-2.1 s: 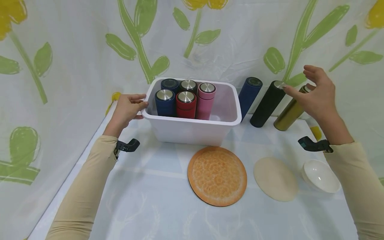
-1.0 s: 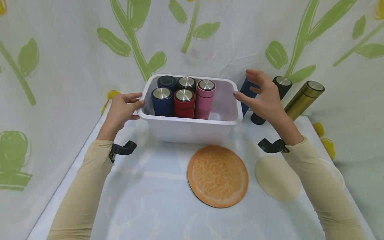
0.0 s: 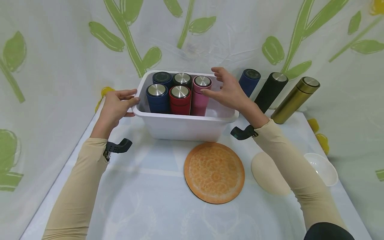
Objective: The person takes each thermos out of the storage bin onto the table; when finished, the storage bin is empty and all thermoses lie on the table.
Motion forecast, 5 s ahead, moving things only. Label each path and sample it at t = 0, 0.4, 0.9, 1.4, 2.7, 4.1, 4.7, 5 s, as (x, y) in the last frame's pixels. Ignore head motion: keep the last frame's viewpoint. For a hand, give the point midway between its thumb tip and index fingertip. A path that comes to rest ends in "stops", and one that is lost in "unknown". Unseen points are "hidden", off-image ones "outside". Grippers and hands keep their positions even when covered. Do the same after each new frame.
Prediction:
pink thermos: (200, 99) (200, 99) (200, 99) (200, 99) (207, 94) (221, 83) (243, 84) (260, 86)
right hand: (205, 80) (202, 81) (199, 83) (199, 85) (208, 79) (230, 73) (260, 77) (282, 80)

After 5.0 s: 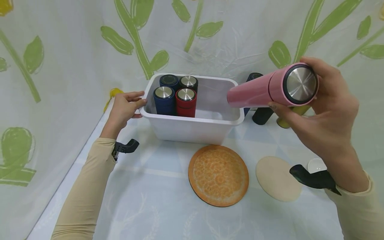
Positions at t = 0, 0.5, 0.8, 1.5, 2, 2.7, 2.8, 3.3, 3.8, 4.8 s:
pink thermos: (265, 91) (294, 97) (298, 102) (310, 112) (327, 115) (334, 117) (334, 117) (336, 115) (333, 115) (324, 113)
right hand: (287, 85) (318, 92) (320, 95) (332, 103) (350, 104) (358, 102) (358, 102) (361, 100) (352, 99) (342, 97)

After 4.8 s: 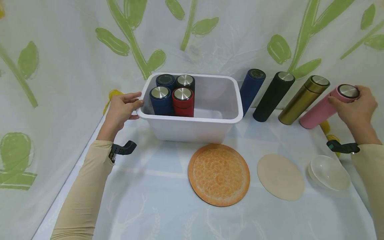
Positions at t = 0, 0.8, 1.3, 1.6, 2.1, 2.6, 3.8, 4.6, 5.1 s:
right hand: (345, 91) (348, 88) (358, 84) (366, 79) (364, 72) (345, 70) (266, 87) (219, 98) (198, 102)

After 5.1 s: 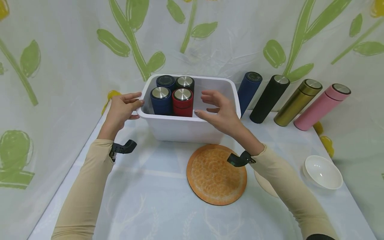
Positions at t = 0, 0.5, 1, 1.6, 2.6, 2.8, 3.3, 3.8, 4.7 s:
red thermos: (182, 104) (182, 104) (182, 104) (184, 106) (189, 106) (193, 104) (203, 100) (211, 96) (225, 88)
right hand: (198, 102) (187, 99) (181, 98) (183, 102) (185, 105) (189, 100) (203, 92) (213, 87) (234, 80)

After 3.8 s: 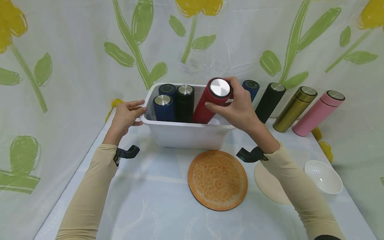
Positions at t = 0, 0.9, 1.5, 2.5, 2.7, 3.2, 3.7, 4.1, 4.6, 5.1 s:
red thermos: (211, 102) (219, 94) (237, 87) (260, 94) (259, 97) (253, 106) (245, 115) (241, 120) stops
right hand: (212, 93) (230, 87) (256, 81) (283, 86) (280, 88) (270, 96) (259, 105) (252, 109) stops

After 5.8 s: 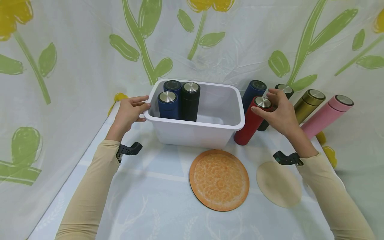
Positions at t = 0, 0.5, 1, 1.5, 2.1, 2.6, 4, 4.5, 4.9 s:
black thermos with steel lid: (190, 103) (190, 103) (190, 103) (190, 103) (190, 103) (190, 103) (191, 104) (198, 102) (205, 100)
right hand: (260, 99) (259, 93) (249, 89) (228, 91) (208, 92) (194, 91) (187, 92) (196, 89) (206, 88)

